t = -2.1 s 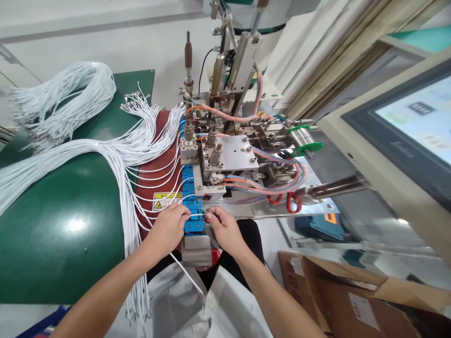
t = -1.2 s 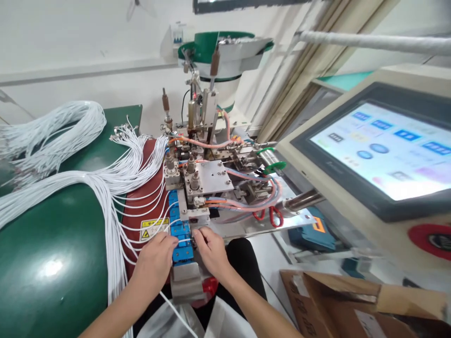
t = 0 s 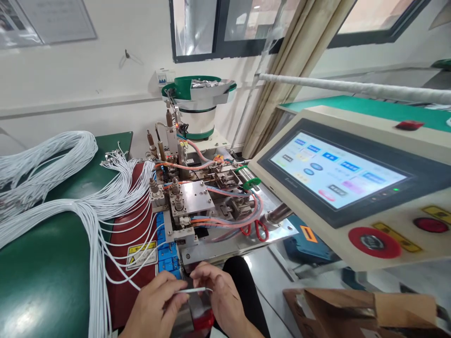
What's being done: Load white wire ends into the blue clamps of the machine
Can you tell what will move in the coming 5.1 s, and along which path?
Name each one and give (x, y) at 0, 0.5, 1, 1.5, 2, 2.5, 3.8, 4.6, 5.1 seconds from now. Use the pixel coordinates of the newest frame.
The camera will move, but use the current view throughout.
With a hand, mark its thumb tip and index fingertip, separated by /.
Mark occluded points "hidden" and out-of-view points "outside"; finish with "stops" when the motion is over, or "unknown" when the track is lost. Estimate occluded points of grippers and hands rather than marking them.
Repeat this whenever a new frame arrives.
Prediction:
white cable: (190, 290) (181, 272) (176, 268) (177, 271) (179, 279) (174, 274) (170, 276) stops
left hand: (182, 294)/(189, 287) (178, 276)/(183, 262) (177, 274)/(184, 260) (182, 274)/(185, 272) (184, 282)/(179, 295) (181, 274)/(181, 283) (178, 271)/(180, 278) (179, 272)/(179, 280) (180, 275)/(180, 282)
right hand: (217, 277)/(193, 280) (198, 264)/(190, 267) (186, 268)/(181, 273) (186, 274)/(177, 276) (186, 277)/(181, 285) (183, 259)/(181, 267) (183, 267)/(181, 273) (183, 267)/(184, 275) (181, 273)/(183, 277)

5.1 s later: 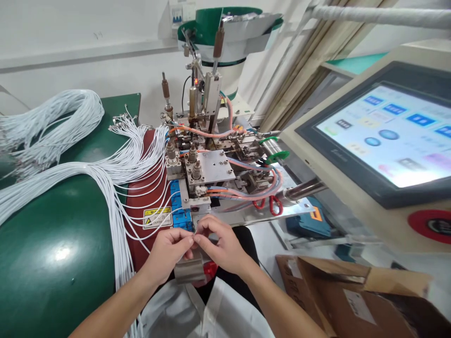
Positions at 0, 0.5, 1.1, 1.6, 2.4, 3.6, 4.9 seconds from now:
white cable: (190, 238) (190, 235) (189, 236) (189, 233) (188, 232) (182, 226) (185, 231)
left hand: (196, 237)/(195, 243) (193, 236)/(192, 242) (192, 238)/(192, 242) (190, 235)/(191, 239) (191, 235)/(189, 240) (181, 228)/(182, 235) (174, 232)/(181, 233)

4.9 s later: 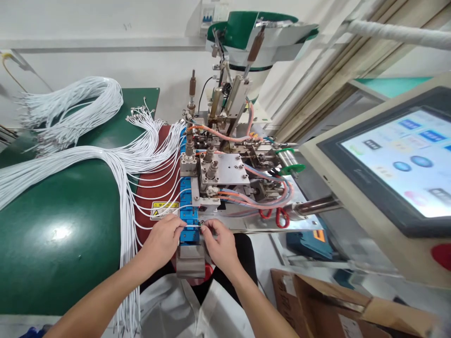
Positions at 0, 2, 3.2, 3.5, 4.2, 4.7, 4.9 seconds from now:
white cable: (191, 226) (184, 206) stops
left hand: (181, 226)/(188, 228) (155, 295)/(157, 301) (201, 235)/(205, 237) (200, 234)/(205, 238) (196, 232)/(198, 236) (197, 245)/(199, 254) (195, 236)/(197, 241)
right hand: (204, 225)/(203, 232) (232, 226)/(230, 239) (211, 231)/(207, 234) (210, 233)/(207, 239) (206, 232)/(204, 237) (207, 243)/(208, 251) (205, 232)/(206, 241)

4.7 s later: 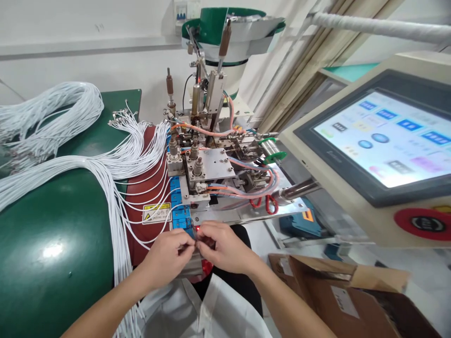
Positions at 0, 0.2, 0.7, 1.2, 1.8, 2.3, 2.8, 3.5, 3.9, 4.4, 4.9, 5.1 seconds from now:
white cable: (192, 239) (190, 231) (189, 231) (185, 225) (182, 224) (182, 225) (176, 207) stops
white cable: hidden hidden hidden hidden hidden hidden hidden (191, 257) (195, 240) (194, 234) stops
left hand: (190, 245)/(194, 253) (188, 235)/(190, 240) (188, 234)/(191, 236) (179, 229)/(188, 223) (175, 225)/(180, 228) (175, 226)/(181, 229) (175, 237)/(181, 232) (185, 259)/(190, 262) (194, 242)/(200, 240) (192, 236)/(197, 234) (190, 235)/(193, 236) (189, 236)/(194, 240)
right hand: (201, 241)/(201, 249) (197, 230)/(198, 239) (195, 228)/(196, 232) (199, 224)/(197, 230) (197, 220)/(197, 228) (196, 218)/(197, 229) (213, 216)/(208, 223) (214, 233)/(206, 242) (205, 239)/(201, 243) (201, 234)/(199, 238) stops

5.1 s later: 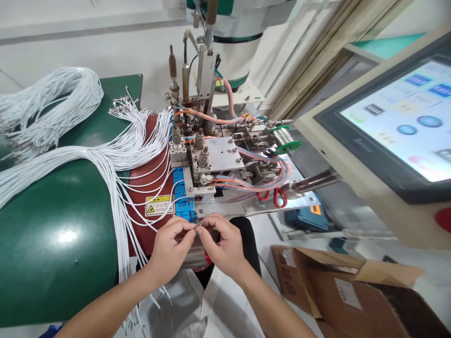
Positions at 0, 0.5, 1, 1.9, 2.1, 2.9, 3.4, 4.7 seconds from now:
white cable: (195, 227) (195, 226) (194, 225) (185, 217) (184, 217) (177, 199) stops
white cable: hidden hidden hidden hidden hidden (167, 270) (196, 228) (193, 223)
left hand: (193, 229)/(197, 233) (191, 229)/(193, 235) (192, 229)/(197, 231) (176, 217)/(182, 220) (176, 217)/(182, 220) (168, 284)/(168, 291) (190, 232)/(197, 226) (194, 226)/(197, 228)
right hand: (203, 227)/(201, 232) (201, 225)/(201, 236) (201, 225)/(201, 230) (201, 216)/(202, 222) (200, 213)/(202, 222) (224, 207)/(217, 220) (212, 228)/(206, 228) (201, 223)/(198, 225)

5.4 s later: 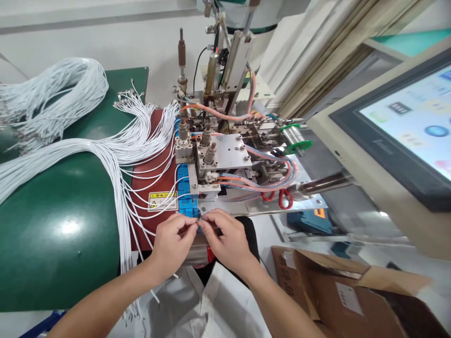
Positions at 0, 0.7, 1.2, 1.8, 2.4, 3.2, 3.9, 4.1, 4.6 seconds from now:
white cable: (195, 222) (196, 221) (193, 216) (190, 214) (183, 195) stops
white cable: hidden hidden hidden hidden hidden (196, 257) (199, 221) (199, 218) (199, 226)
left hand: (194, 225)/(198, 226) (195, 224)/(196, 229) (186, 219)/(190, 217) (180, 215)/(185, 218) (180, 218)/(185, 216) (181, 255)/(187, 260) (196, 225)/(199, 217) (196, 222)/(200, 217) (202, 229)/(202, 225)
right hand: (204, 222)/(201, 226) (203, 220)/(202, 225) (207, 215)/(205, 221) (202, 210)/(204, 219) (216, 203)/(214, 216) (229, 219)/(220, 232) (209, 226)/(208, 233) (211, 222)/(208, 226) (210, 221)/(205, 221)

